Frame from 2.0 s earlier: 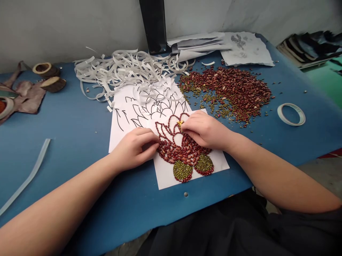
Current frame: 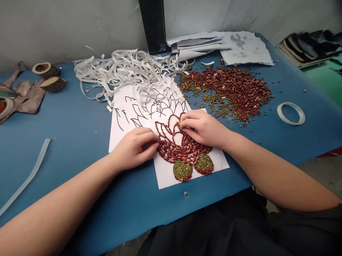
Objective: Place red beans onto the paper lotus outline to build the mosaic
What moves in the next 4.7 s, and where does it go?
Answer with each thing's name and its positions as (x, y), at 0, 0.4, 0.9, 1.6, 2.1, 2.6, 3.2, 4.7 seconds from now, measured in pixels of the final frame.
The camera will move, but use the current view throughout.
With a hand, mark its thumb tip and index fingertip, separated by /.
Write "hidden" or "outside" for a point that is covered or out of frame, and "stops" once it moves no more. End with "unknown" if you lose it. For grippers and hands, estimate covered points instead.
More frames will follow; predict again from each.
right hand: (183, 128)/(181, 132) (185, 128)/(183, 132) (187, 128)/(182, 131) (187, 128)/(183, 131) (188, 131)/(184, 136) (188, 132)/(185, 136) (189, 132)/(186, 136) (204, 110)/(197, 112)

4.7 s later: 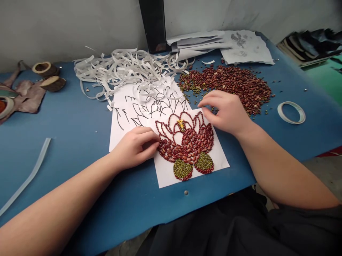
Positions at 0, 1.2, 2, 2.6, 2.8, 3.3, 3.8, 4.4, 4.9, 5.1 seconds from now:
small green mung bean: hidden (204, 105) (202, 104) (188, 122) (182, 127) (183, 128) stops
right hand: (204, 109)/(197, 111) (207, 104)/(204, 108) (205, 104)/(202, 107) (190, 120)/(189, 124) (183, 127)/(183, 130) (184, 125)/(185, 129) (189, 128)/(183, 133) (192, 128)/(185, 133) stops

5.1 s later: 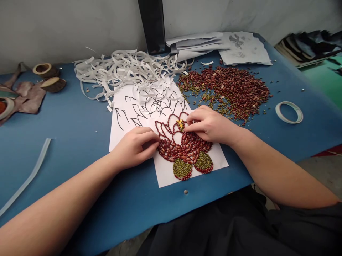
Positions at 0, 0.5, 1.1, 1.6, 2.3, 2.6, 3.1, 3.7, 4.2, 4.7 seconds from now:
right hand: (192, 127)/(186, 132) (192, 128)/(185, 132) (191, 129)/(184, 134) (191, 127)/(185, 131) (191, 131)/(183, 136) (191, 131)/(183, 136) (197, 117)/(188, 120) (215, 98)/(210, 99) (205, 91)/(200, 90) (206, 90)/(202, 90)

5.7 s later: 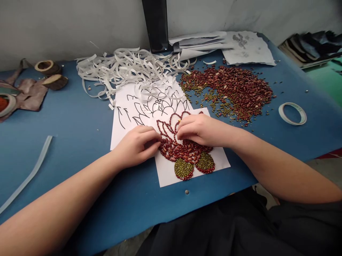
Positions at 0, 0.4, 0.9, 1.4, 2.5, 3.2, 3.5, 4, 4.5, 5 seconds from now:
red bean: hidden hidden hidden hidden hidden hidden hidden (215, 88) (187, 124) (176, 138)
right hand: (182, 134)/(180, 143) (180, 139)/(181, 143) (179, 138)/(181, 144) (180, 137)/(180, 143) (181, 134)/(178, 138) (220, 91)/(216, 89) (219, 87)/(213, 86) (215, 87)/(211, 90) (189, 122)/(188, 125) (180, 133)/(179, 141)

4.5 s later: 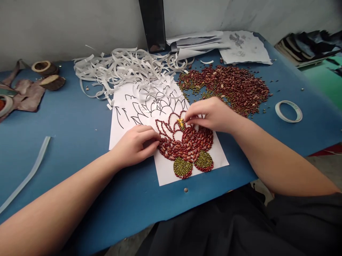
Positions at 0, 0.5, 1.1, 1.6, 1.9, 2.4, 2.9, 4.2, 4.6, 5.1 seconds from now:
red bean: (185, 122) (174, 137) (173, 137) (174, 137) (174, 137) (174, 136) (175, 137) stops
right hand: (187, 121)/(186, 123) (178, 132)/(178, 140) (176, 134)/(176, 140) (176, 132)/(176, 137) (176, 133)/(176, 137) (177, 134)/(176, 138) (183, 123)/(180, 127) (179, 141)/(182, 144) (179, 142)/(180, 145) (188, 114)/(184, 117)

